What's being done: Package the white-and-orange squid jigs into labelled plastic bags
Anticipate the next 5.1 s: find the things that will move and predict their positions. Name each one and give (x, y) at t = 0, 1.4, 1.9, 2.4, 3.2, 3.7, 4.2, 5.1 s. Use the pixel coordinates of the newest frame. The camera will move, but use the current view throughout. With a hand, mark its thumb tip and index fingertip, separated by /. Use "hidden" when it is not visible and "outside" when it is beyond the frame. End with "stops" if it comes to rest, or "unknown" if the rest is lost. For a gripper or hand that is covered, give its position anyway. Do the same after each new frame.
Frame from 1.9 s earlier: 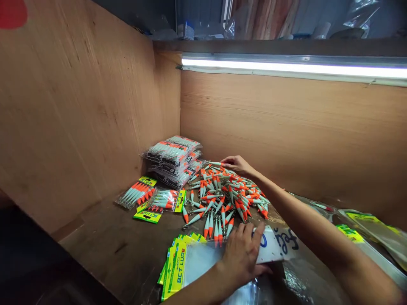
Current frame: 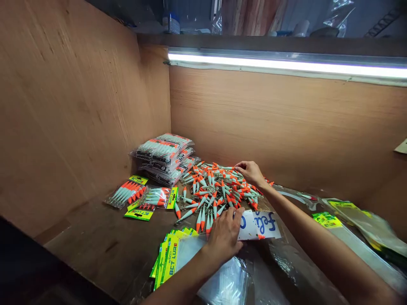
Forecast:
folded white card with blue lettering: (258, 225) (249, 235) (249, 235) (249, 235) (262, 245) (278, 278) (271, 247) (273, 254)
white-and-orange squid jig: (259, 237) (256, 240) (256, 240) (256, 240) (276, 261) (284, 295) (278, 261) (280, 271)
white-and-orange squid jig: (237, 169) (239, 157) (253, 223) (270, 214) (281, 255) (292, 288) (286, 255) (285, 266)
white-and-orange squid jig: hidden (219, 151) (235, 209) (240, 210) (248, 213) (246, 215) (298, 228) (285, 258)
left hand: (240, 242)/(245, 209) (232, 197)/(236, 196) (236, 206)/(239, 208) unknown
right hand: (235, 167)/(234, 168) (245, 161)/(243, 162) (260, 230)/(254, 228) (276, 224)/(270, 222) (280, 254)/(276, 255) (250, 217)/(249, 215) (304, 239)/(298, 242) (254, 195)/(251, 197)

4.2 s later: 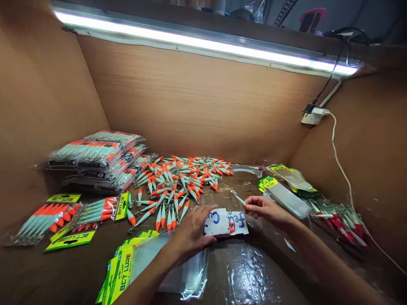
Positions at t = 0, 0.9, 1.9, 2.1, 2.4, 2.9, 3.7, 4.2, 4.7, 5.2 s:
folded white card with blue lettering: (225, 223) (226, 228) (222, 214) (221, 216) (220, 219) (221, 223) (221, 227) stops
white-and-orange squid jig: (231, 231) (233, 239) (230, 222) (232, 224) (231, 228) (229, 232) (230, 236) stops
white-and-orange squid jig: (231, 226) (232, 234) (228, 217) (232, 221) (230, 224) (228, 226) (228, 232) stops
white-and-orange squid jig: (240, 200) (231, 228) (227, 212) (231, 216) (229, 219) (227, 221) (227, 228) stops
white-and-orange squid jig: hidden (208, 180) (240, 199) (231, 207) (229, 212) (225, 214) (227, 223) stops
white-and-orange squid jig: hidden hidden hidden hidden hidden hidden (166, 160) (197, 155) (208, 192) (224, 188)
left hand: (213, 240)/(219, 208) (216, 248)/(219, 209) (213, 233)/(211, 199) (215, 236)/(214, 200) (213, 238)/(213, 202) (214, 244)/(214, 205) (216, 248)/(215, 207) (216, 252)/(215, 209) (211, 213)/(210, 204) (189, 195)/(184, 203)
right hand: (246, 207)/(244, 210) (211, 182)/(209, 184) (246, 197)/(243, 194) (236, 208)/(233, 206) (226, 212)/(224, 211) (191, 165)/(190, 166) (170, 161)/(172, 162) (200, 160)/(201, 162) (212, 196)/(212, 198) (227, 195)/(226, 197)

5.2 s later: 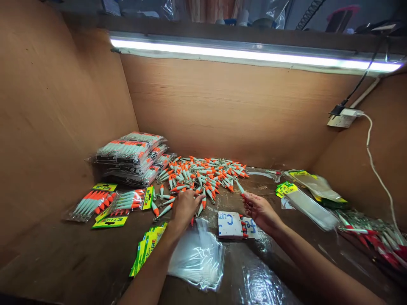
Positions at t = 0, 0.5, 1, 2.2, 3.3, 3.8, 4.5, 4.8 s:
folded white card with blue lettering: (237, 226) (241, 217) (247, 216) (250, 234) (268, 231) (272, 235) (269, 261) (271, 267)
clear bag with yellow label: hidden hidden hidden (185, 250) (185, 264) (223, 232) (217, 239) (217, 243)
white-and-orange squid jig: (245, 236) (247, 228) (255, 228) (258, 244) hidden hidden (261, 246) hidden
white-and-orange squid jig: (244, 230) (248, 223) (255, 222) (258, 240) hidden hidden (261, 253) hidden
white-and-orange squid jig: (244, 226) (248, 218) (255, 217) (258, 236) hidden hidden (261, 260) hidden
white-and-orange squid jig: (244, 223) (248, 213) (254, 212) (257, 232) hidden hidden (261, 267) hidden
white-and-orange squid jig: (241, 188) (261, 202) (261, 208) (256, 227) hidden hidden (260, 275) hidden
left hand: (207, 192)/(202, 200) (225, 229)/(237, 204) (230, 227)/(235, 199) (238, 249)/(245, 221) (186, 228)/(187, 232) (228, 212)/(228, 217) (238, 238)/(238, 230) (264, 287)/(248, 251)
right hand: (245, 195)/(242, 197) (269, 206)/(266, 204) (269, 212)/(264, 209) (256, 224)/(255, 225) (266, 262)/(266, 257) (284, 254)/(284, 236) (302, 294)/(282, 261) (290, 292)/(273, 253)

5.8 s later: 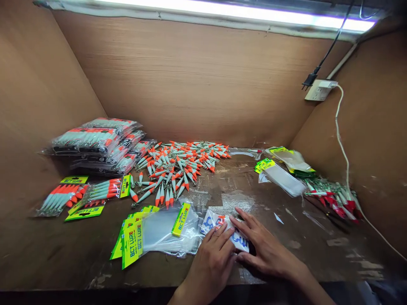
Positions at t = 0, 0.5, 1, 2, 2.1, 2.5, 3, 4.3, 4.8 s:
folded white card with blue lettering: (228, 231) (230, 231) (243, 226) (232, 186) (229, 186) (223, 184) (224, 189) hidden hidden
clear bag with yellow label: (196, 223) (201, 221) (199, 214) hidden hidden hidden (204, 204) hidden hidden
left hand: (231, 255)/(239, 251) (223, 273)/(231, 241) (240, 243)/(242, 210) (230, 195)/(225, 174) (230, 196)/(225, 174) (233, 196)/(216, 168) (238, 208)/(213, 168) unknown
right hand: (242, 255)/(233, 220) (240, 251)/(239, 216) (241, 240)/(238, 206) (231, 190)/(241, 166) (228, 191)/(229, 170) (227, 189)/(222, 170) (229, 192)/(224, 171) (275, 208)/(289, 185) (267, 205)/(273, 184)

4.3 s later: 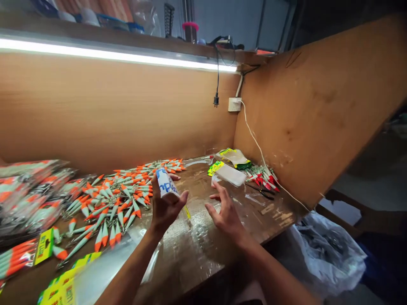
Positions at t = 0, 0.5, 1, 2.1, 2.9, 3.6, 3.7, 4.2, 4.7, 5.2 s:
folded white card with blue lettering: hidden hidden (132, 186) (166, 193) (195, 192) stops
clear bag with yellow label: hidden hidden (157, 198) (166, 245) (175, 242) (182, 235) (183, 234) (184, 245) (183, 236) (186, 237)
white-and-orange squid jig: hidden hidden hidden (173, 233) (181, 229) (188, 226) (189, 225) (191, 237) (191, 228) (192, 229)
white-and-orange squid jig: hidden hidden hidden (169, 236) (177, 233) (185, 229) (185, 228) (187, 239) (187, 229) (189, 231)
white-and-orange squid jig: hidden hidden hidden (165, 240) (173, 236) (181, 231) (182, 230) (184, 241) (183, 232) (185, 233)
white-and-orange squid jig: hidden hidden hidden (161, 243) (170, 239) (177, 234) (178, 233) (180, 244) (178, 234) (182, 236)
white-and-orange squid jig: hidden hidden hidden (156, 246) (165, 243) (173, 237) (174, 236) (177, 246) (174, 237) (177, 238)
right hand: (210, 206)/(214, 184) (210, 206)/(211, 187) (210, 209)/(210, 191) (164, 180)/(164, 170) (177, 209)/(181, 210) (184, 203)/(187, 209) (185, 200)/(182, 198) (177, 204)/(177, 208) (238, 182)/(234, 172) (187, 209)/(191, 213)

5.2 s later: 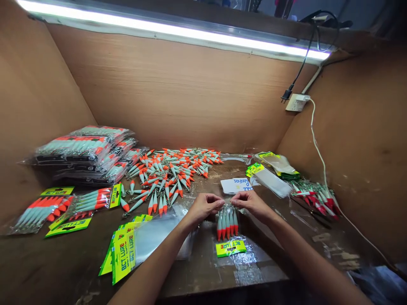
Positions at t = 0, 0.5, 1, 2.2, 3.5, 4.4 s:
clear bag with yellow label: (228, 228) (225, 234) (225, 236) (223, 240) (221, 220) (219, 236)
white-and-orange squid jig: (235, 222) (232, 229) (232, 231) (231, 235) hidden (228, 232)
white-and-orange squid jig: (231, 223) (228, 229) (227, 231) (227, 235) hidden (224, 231)
white-and-orange squid jig: (228, 224) (224, 229) (223, 231) (222, 235) hidden (219, 232)
white-and-orange squid jig: (224, 225) (219, 230) (218, 232) (217, 235) hidden (214, 231)
white-and-orange squid jig: (219, 225) (215, 229) (214, 233) (213, 236) hidden (210, 232)
left hand: (226, 201)/(225, 203) (220, 208)/(218, 210) (225, 221)/(228, 206) (217, 206)/(215, 191) (229, 211)/(224, 209) (220, 208)/(221, 209)
right hand: (232, 201)/(233, 206) (229, 208)/(228, 209) (232, 208)/(227, 210) (227, 211)/(224, 200) (229, 197)/(230, 201) (226, 209)/(223, 209)

